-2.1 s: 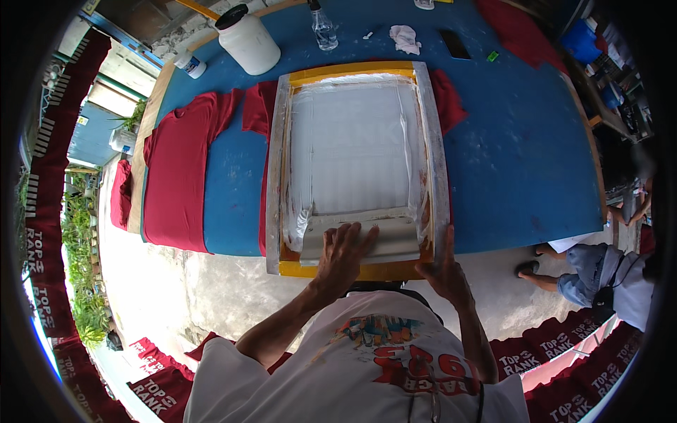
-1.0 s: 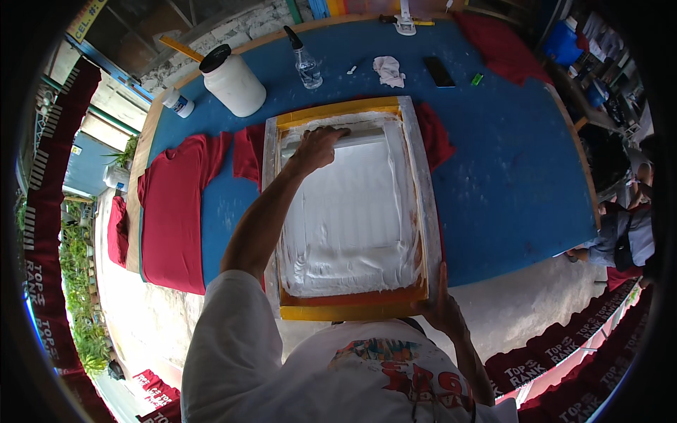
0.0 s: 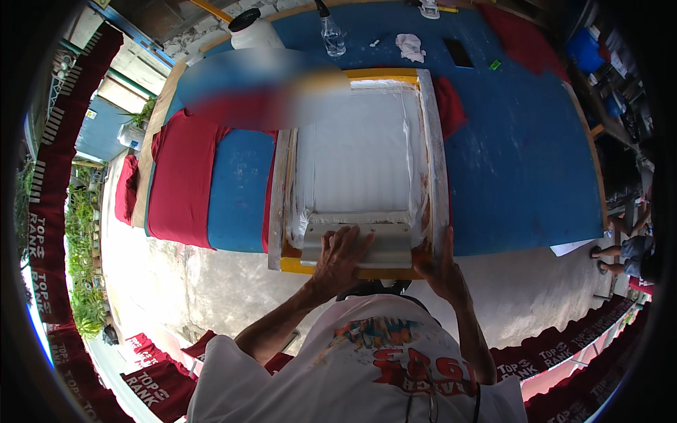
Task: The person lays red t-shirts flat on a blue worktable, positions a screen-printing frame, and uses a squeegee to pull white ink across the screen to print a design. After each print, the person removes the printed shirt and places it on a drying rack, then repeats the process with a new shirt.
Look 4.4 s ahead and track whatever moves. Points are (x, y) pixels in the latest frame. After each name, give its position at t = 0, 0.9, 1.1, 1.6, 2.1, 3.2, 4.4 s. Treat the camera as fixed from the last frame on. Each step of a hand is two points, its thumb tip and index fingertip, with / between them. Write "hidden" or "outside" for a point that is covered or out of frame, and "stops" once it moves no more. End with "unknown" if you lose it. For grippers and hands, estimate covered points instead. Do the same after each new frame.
screen-printing frame with yellow tape: (355, 166) (357, 163) (354, 160) (321, 157) (215, 215) (181, 175) (189, 175)
metal squeegee: (358, 242) (358, 244) (355, 241) (306, 253) (208, 292) (168, 222) (166, 224)
left hand: (356, 267)/(372, 236) (275, 231)/(278, 240) (262, 224)/(271, 236) (239, 225)/(257, 233) (178, 271)/(194, 277) (155, 215)/(164, 220) (166, 210)/(166, 199)
right hand: (418, 267)/(452, 230) (459, 236)/(464, 233) (477, 233)/(475, 238) (472, 249)/(479, 239) (307, 283)/(322, 280) (215, 219)/(227, 217) (218, 232)/(232, 225)

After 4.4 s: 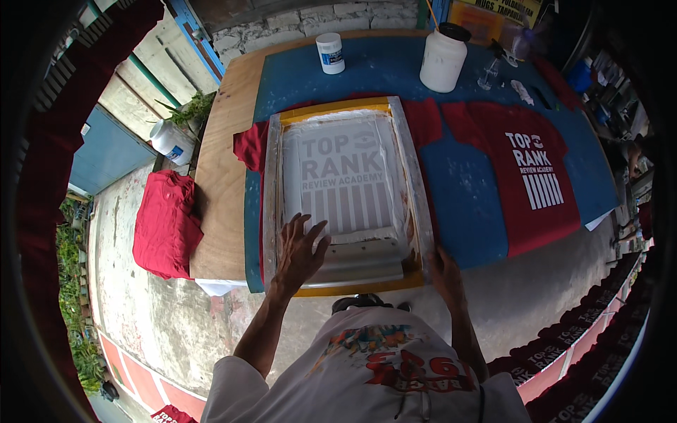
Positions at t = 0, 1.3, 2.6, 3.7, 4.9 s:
metal squeegee: (352, 260) (352, 260) (352, 260) (347, 245) (338, 137)
left hand: (325, 241)/(320, 224) (376, 212)/(379, 196) (462, 260)/(462, 239) (331, 255)/(355, 234) (331, 145)/(349, 132)
right hand: (430, 256)/(437, 246) (429, 256)/(435, 244) (424, 262)/(429, 252) (407, 277)/(429, 238) (409, 287)/(432, 250)

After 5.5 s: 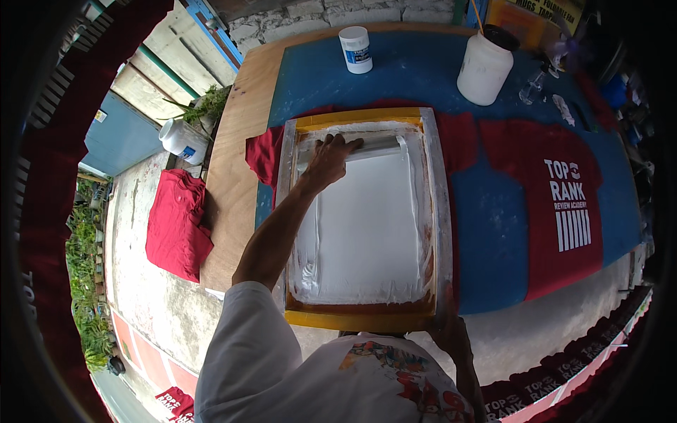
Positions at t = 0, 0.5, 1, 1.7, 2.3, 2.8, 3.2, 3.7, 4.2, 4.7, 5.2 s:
metal squeegee: (350, 149) (352, 290) (357, 164) (363, 267) (362, 297) stops
left hand: (339, 159)/(360, 142) (344, 299)/(365, 279) (348, 173)/(370, 157) (353, 273)/(376, 258) (355, 318)/(378, 292) (475, 273)/(474, 246) (462, 302)/(475, 277) (429, 364)/(434, 355) (222, 250)/(216, 249) (215, 212)/(205, 208) (204, 206)/(203, 211)
right hand: (420, 325)/(450, 286) (420, 320)/(449, 281) (419, 319)/(449, 281) (419, 319)/(451, 280) (431, 323)/(462, 284) (468, 337)/(491, 315) (462, 344)/(480, 325) (435, 341)/(445, 323) (393, 342)/(402, 328) (348, 349)/(367, 335) (319, 350)/(337, 335)

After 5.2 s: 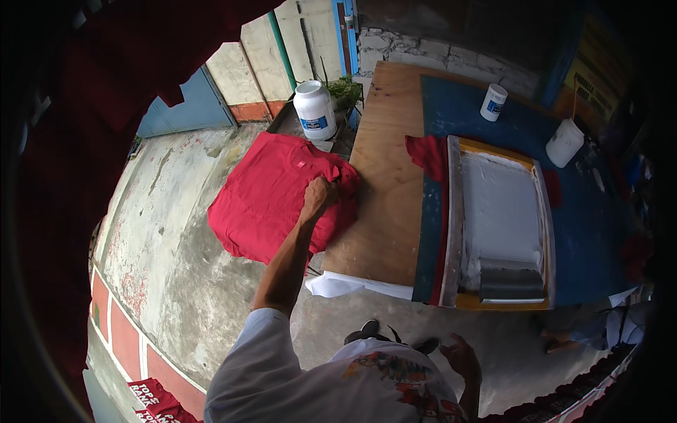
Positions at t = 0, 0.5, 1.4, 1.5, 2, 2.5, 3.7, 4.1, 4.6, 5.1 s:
plain red t-shirt: (280, 196) (272, 218) (501, 358) (521, 358) (591, 348) (636, 312) (622, 322) (629, 312) (632, 305) (641, 301)
left hand: (331, 183)/(326, 188) (229, 248)/(236, 244) (504, 381)/(510, 372) (516, 369)/(522, 358) (555, 333)/(559, 328) (616, 325)/(623, 303) (604, 328)/(604, 324) (602, 299)/(601, 294) (614, 287)/(613, 286) (635, 296)/(631, 296)
right hand: (440, 350)/(452, 335) (412, 348)/(421, 324) (514, 378)/(518, 356) (539, 379)/(543, 358) unknown

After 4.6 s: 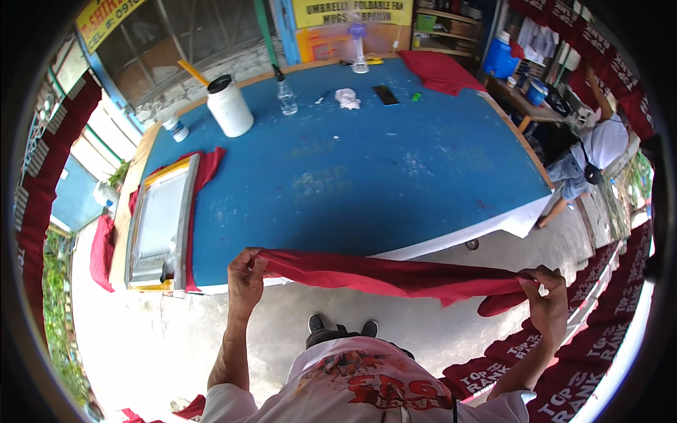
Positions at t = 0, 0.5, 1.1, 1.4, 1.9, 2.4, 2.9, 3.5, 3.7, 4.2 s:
plain red t-shirt: (391, 278) (279, 291) (275, 163) (292, 190) (302, 217) (255, 204) (296, 203) (291, 198) stops
left hand: (264, 258)/(268, 255) (151, 278)/(155, 277) (166, 108)/(166, 113) (224, 131)/(222, 135) (262, 188)/(252, 173) (246, 242)/(238, 239) (235, 254)/(240, 261) (260, 266)/(250, 253) (287, 226)/(273, 206) (276, 162)/(255, 151)
right hand: (521, 285)/(525, 274) (519, 249)/(512, 260) (382, 58)/(393, 66) (353, 101)/(363, 103) (363, 156)/(369, 146) (246, 274)/(250, 263) (371, 218)/(375, 222) (329, 243)/(343, 217) (286, 213)/(301, 184) (280, 157)/(304, 137)

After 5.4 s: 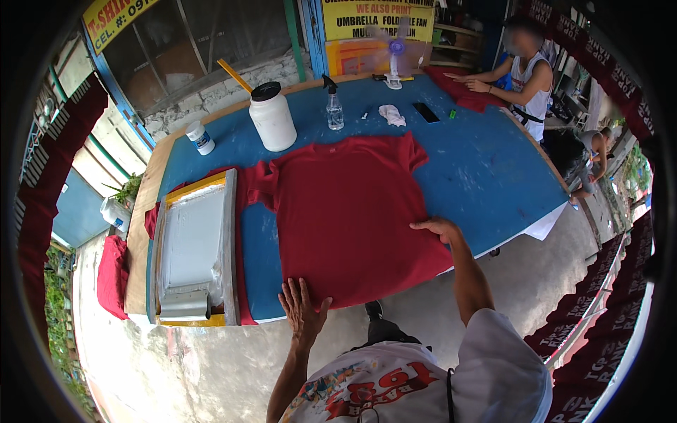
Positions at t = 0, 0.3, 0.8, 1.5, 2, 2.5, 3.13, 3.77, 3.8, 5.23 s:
left hand: (330, 301)/(299, 279) (326, 307)/(297, 284) (348, 278)/(328, 253) (409, 265)/(410, 244) (410, 255)/(408, 236) (420, 291)/(427, 266) (324, 198)/(301, 179) (393, 216)/(390, 201) (394, 216)/(390, 202) (441, 278)/(436, 249)
right hand: (409, 228)/(423, 224) (413, 236)/(424, 231) (411, 240)/(421, 239) (426, 248)/(434, 247) (446, 249)/(446, 246) (449, 254)/(452, 253) (356, 187)/(371, 161) (405, 210)/(420, 201) (404, 211)/(417, 202) (426, 214)/(439, 217)

